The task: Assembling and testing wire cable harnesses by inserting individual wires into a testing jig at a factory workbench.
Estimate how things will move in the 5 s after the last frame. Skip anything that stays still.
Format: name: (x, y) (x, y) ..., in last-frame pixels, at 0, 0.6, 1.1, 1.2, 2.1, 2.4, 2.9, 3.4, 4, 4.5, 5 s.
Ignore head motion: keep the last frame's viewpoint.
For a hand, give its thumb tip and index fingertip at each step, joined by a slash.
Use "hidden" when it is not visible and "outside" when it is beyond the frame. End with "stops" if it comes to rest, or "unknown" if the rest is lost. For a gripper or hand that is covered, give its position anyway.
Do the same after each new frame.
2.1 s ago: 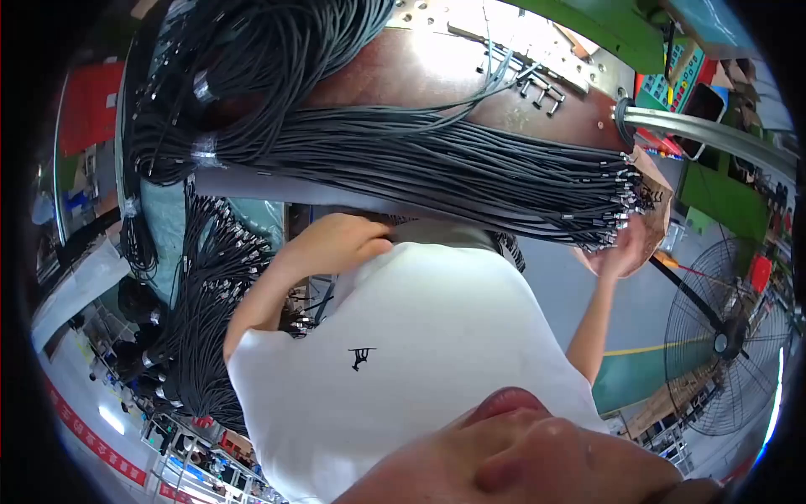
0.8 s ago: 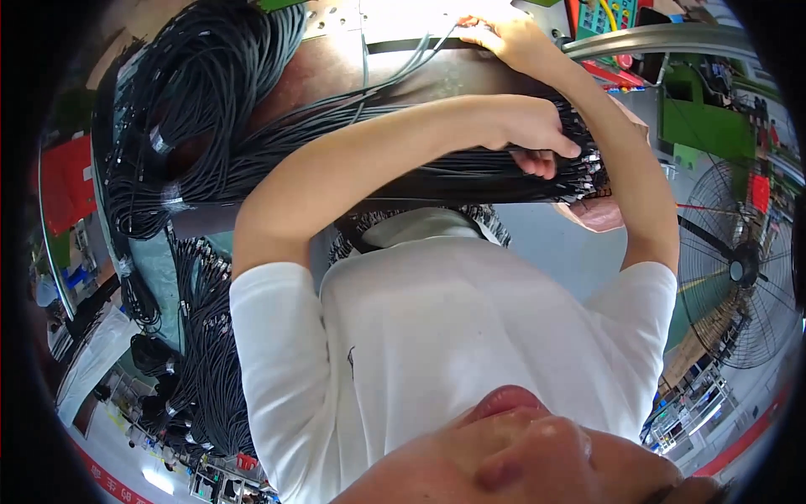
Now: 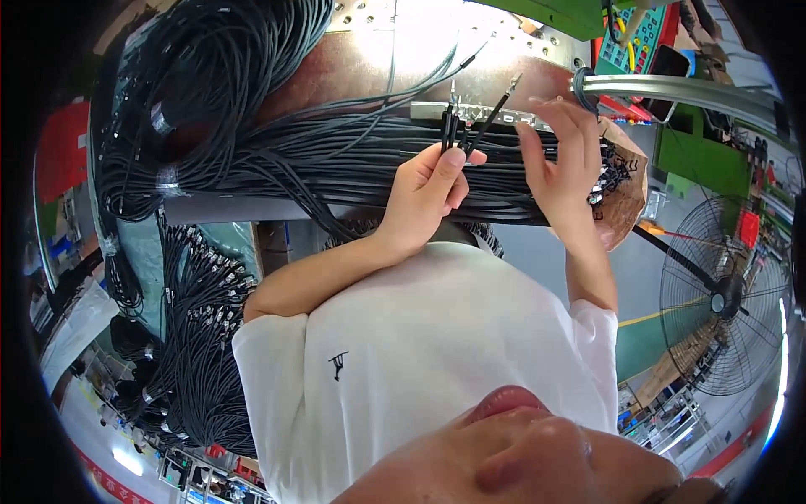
yellow-handled cutters: (626, 44) (626, 44) (626, 44) (626, 44) (531, 286) (496, 242) (484, 183) (492, 151) (494, 148) (539, 143) (667, 83)
small bunch of black cables: (453, 139) (402, 150) (438, 143) (458, 142) (429, 130) (416, 138) (406, 142) (407, 143) (407, 142) (409, 131) (421, 131)
left hand: (459, 149)/(480, 166) (401, 149)/(422, 179) (455, 147)/(466, 166) (466, 147)/(481, 165) (460, 134)/(468, 132) (446, 145)/(459, 133) (431, 142)/(446, 129) (436, 145)/(444, 128) (432, 144)/(441, 124) (438, 126)/(455, 118) (445, 130)/(460, 122)
right hand: (519, 123)/(533, 104) (482, 133)/(485, 117) (680, 119)/(683, 109) (616, 61)/(642, 50) (537, 284)/(528, 250) (504, 289)/(509, 201) (498, 213)/(502, 139) (522, 164)/(513, 122) (513, 168)/(508, 124) (530, 182)/(523, 120) (664, 70)/(673, 65)

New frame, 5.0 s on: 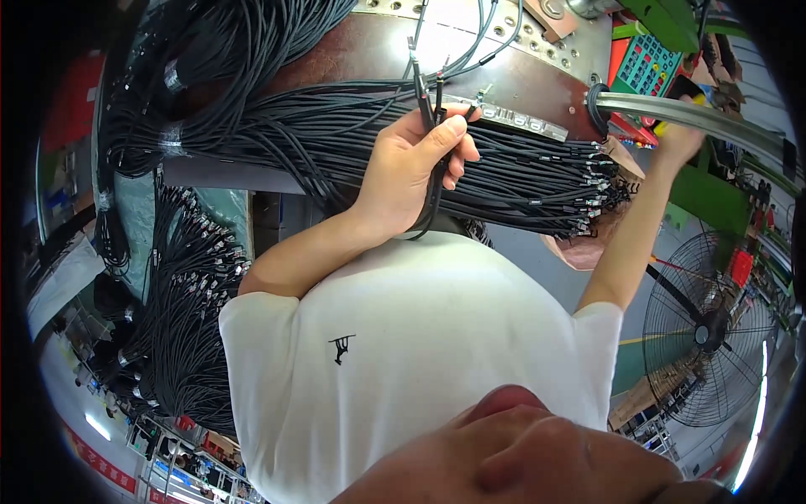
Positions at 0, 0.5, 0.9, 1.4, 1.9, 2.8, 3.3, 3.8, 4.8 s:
yellow-handled cutters: (680, 113) (634, 67) stops
slotted metal jig bar: (504, 116) (504, 116) (504, 116) (504, 116) (504, 116) (478, 110) (474, 105) (467, 105) (481, 109)
small bunch of black cables: (433, 120) (462, 131) (384, 182) (286, 124) (383, 176) (425, 128) (423, 130) (427, 135) (460, 143)
left hand: (457, 122)/(473, 116) (482, 137)/(499, 143) (388, 193)/(380, 194) (311, 117)/(332, 126) (394, 188)/(403, 189) (426, 121)/(459, 136) (419, 123)/(450, 147) (424, 125)/(453, 146) (460, 140)/(477, 180)
right hand: (679, 100)/(688, 97) (621, 151)/(623, 136) (629, 155)/(628, 131) (477, 159)/(485, 157) (570, 159)/(572, 151) (485, 117)/(485, 103) (487, 114)/(484, 101) (480, 135)/(475, 116) (497, 119)/(500, 112)

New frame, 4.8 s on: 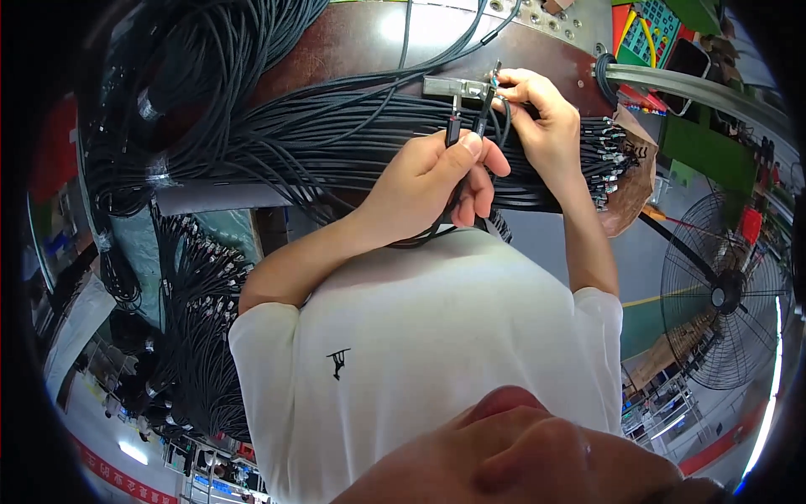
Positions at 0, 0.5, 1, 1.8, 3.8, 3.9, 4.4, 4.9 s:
slotted metal jig bar: (485, 91) (491, 94) (489, 93) (487, 94) (482, 95) outside hidden hidden
small bunch of black cables: (469, 132) (491, 151) (483, 142) (505, 156) (491, 154) (485, 80) (447, 49) (467, 50)
left hand: (472, 133)/(493, 172) (506, 167)/(526, 195) (475, 117)/(502, 139) (422, 24)/(441, 35) (463, 132)/(455, 133) (498, 86)/(521, 125) outside outside
right hand: (503, 100)/(507, 93) (533, 101)/(530, 87) (530, 105)/(527, 95) (550, 111)/(551, 108) (517, 99)/(513, 83) (503, 5)/outside outside outside

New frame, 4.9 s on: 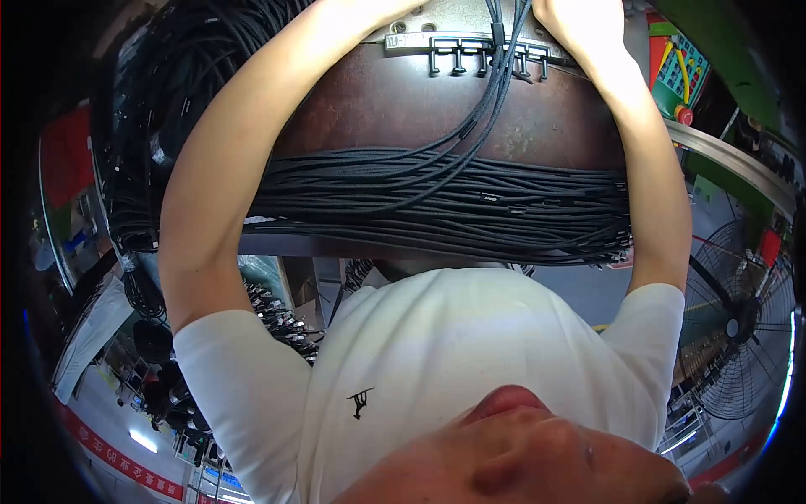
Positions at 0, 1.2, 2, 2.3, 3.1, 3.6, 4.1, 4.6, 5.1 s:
slotted metal jig bar: (476, 43) (476, 43) (476, 43) (476, 43) (476, 43) (476, 43) (476, 43) (518, 79) (488, 111)
small bunch of black cables: (496, 82) (383, 99) stops
small bunch of black cables: hidden hidden hidden hidden hidden (573, 175) (632, 219) (469, 170) (467, 172)
black plastic sprue: (489, 55) (489, 55) (489, 55) (489, 55) (683, 210) hidden hidden hidden hidden
left hand: outside (325, 240)/(320, 225) (338, 227)/(333, 211) (502, 306)/(526, 256) (344, 132)/(336, 121) (589, 183)/(552, 183) (623, 237)/(608, 244) (468, 169)/(492, 188) (472, 174)/(481, 175)
right hand: outside (554, 244)/(567, 225) (558, 231)/(564, 219) (562, 193)/(566, 171) (659, 203)/(670, 197) (568, 237)/(595, 212) (687, 235)/(661, 165) (537, 101)/(545, 77) (521, 127)/(516, 107)

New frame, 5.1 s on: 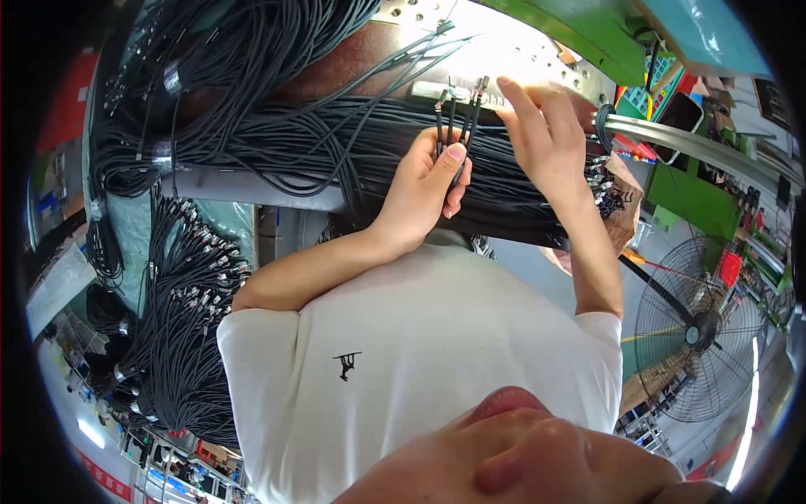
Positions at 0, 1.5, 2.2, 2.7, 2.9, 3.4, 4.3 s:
slotted metal jig bar: (476, 96) (481, 108) (476, 95) (481, 97) (482, 101) (486, 109) (476, 103)
small bunch of black cables: (453, 141) (441, 146) (463, 142) (499, 160) (492, 152) (516, 158) (503, 161)
left hand: (459, 141)/(464, 147) (444, 140)/(466, 154) (466, 147)/(490, 166) (501, 162)/(513, 194) (496, 137)/(500, 175) (535, 202)/(501, 236) (480, 169)/(475, 180)
right hand: (502, 113)/(501, 94) (469, 105)/(476, 101) (493, 106)/(491, 98) (514, 113)/(519, 101) (524, 115)/(523, 109) (538, 121)/(539, 105) (527, 125)/(526, 113)

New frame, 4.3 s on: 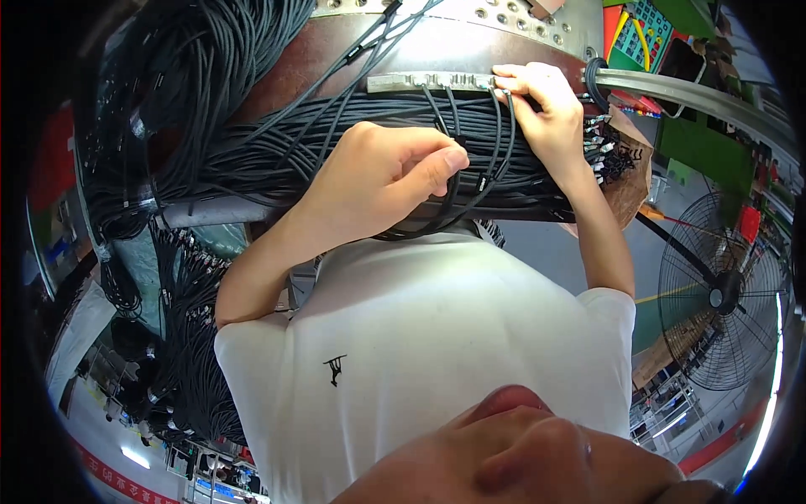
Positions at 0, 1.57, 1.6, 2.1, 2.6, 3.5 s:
slotted metal jig bar: (441, 82) (490, 96) (490, 96) (443, 85) hidden hidden
small bunch of black cables: (365, 57) (455, 56) (458, 61) hidden hidden hidden
small bunch of black cables: (472, 145) (472, 170) (472, 170) (459, 158) (426, 39) (449, 54)
left hand: (451, 156)/(452, 167) (466, 3)/(486, 26) (461, 16)/(471, 40) (220, 72)/(262, 88) outside outside
right hand: (509, 96)/(505, 82) outside outside (460, 84)/(461, 63) outside outside

